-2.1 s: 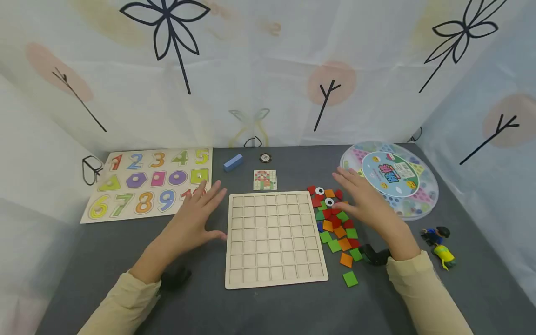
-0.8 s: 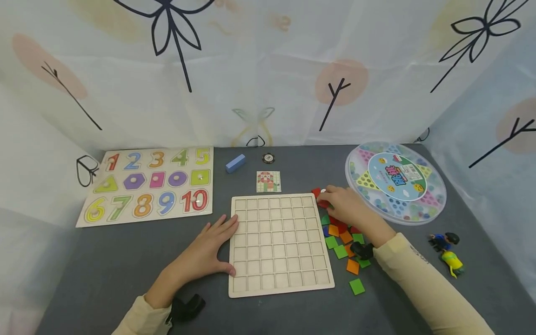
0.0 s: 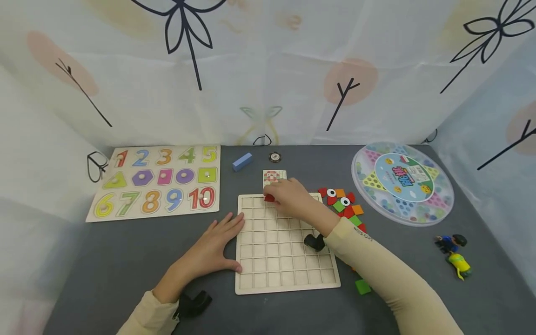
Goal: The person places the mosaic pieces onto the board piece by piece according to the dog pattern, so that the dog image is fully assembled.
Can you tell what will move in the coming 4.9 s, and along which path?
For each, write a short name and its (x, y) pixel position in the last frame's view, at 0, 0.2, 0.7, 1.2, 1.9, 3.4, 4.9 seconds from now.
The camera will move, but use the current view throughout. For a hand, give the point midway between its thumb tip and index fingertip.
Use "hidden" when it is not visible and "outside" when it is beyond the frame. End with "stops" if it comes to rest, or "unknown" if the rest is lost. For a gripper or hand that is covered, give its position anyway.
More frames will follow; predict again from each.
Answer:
red quarter-circle tile: (270, 197) (261, 198) stops
orange square tile: (340, 193) (340, 193) (340, 193) (340, 193) (341, 192) (269, 200) (270, 200)
right hand: (266, 200) (258, 200) (253, 202) (259, 201) (335, 194) (261, 201) (318, 191)

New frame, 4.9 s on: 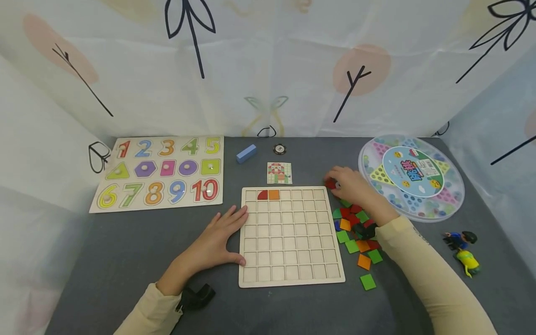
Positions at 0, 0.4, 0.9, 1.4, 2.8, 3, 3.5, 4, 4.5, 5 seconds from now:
red quarter-circle tile: (331, 183) (331, 180) (289, 191) (284, 194) stops
round white eye piece: (353, 196) (353, 196) (353, 196) (353, 196) (353, 196) (353, 196) (353, 196) (344, 190) (341, 186) (341, 186)
right hand: (324, 186) (322, 182) (281, 193) (275, 195) (349, 198) (352, 197) (353, 193) (349, 195) (347, 194) (344, 191)

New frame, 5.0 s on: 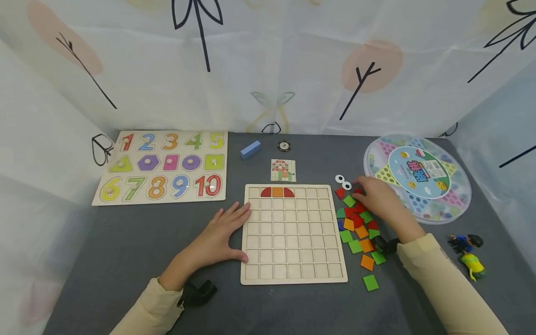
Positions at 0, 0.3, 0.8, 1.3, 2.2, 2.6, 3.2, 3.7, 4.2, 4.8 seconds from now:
red quarter-circle tile: (357, 193) (357, 195) (357, 193) (348, 188) (254, 204) stops
green square tile: (349, 201) (349, 201) (349, 201) (349, 201) (349, 201) (349, 201) (349, 201) (349, 201) (347, 197) (255, 215)
right hand: (349, 191) (353, 193) (353, 195) (343, 191) (253, 204) (251, 206) (305, 201) (349, 203) (345, 203) (256, 215)

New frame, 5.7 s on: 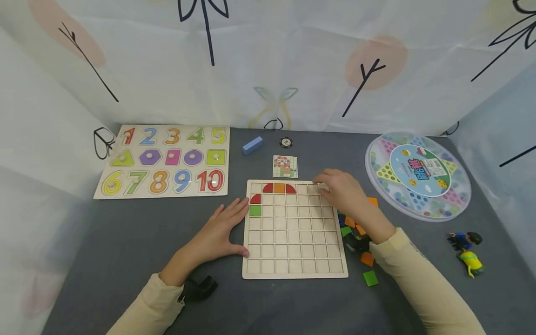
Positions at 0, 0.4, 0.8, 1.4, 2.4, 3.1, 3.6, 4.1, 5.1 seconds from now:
red quarter-circle tile: (342, 190) (342, 190) (341, 190) (264, 214) (255, 222) stops
round white eye piece: (341, 175) (341, 175) (341, 175) (341, 175) (341, 175) (341, 175) (322, 175) (266, 196) (268, 198)
right hand: (310, 189) (335, 192) (333, 192) (262, 215) (259, 219) (338, 178) (316, 178) (263, 198) (350, 202)

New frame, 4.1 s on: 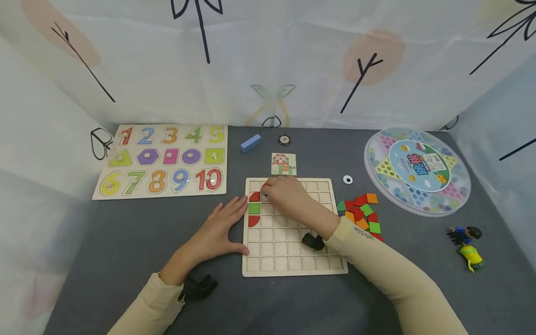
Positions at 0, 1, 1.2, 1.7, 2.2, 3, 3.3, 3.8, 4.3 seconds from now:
red triangle tile: hidden hidden hidden hidden hidden (345, 188) (289, 192) (278, 198) (278, 198)
right hand: (262, 196) (349, 199) (359, 206) (369, 206) (368, 201) (341, 190) (290, 192) (275, 195) (318, 183)

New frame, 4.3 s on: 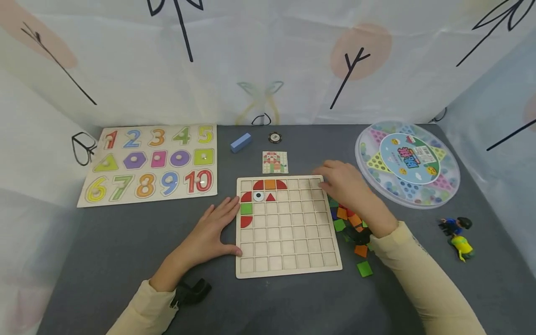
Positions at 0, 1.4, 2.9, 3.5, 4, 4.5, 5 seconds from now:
red quarter-circle tile: (352, 197) (352, 197) (351, 193) (346, 194) (346, 192) (315, 191) (259, 208)
right hand: (310, 180) (277, 197) (342, 196) (341, 194) (341, 193) (310, 196) (254, 209)

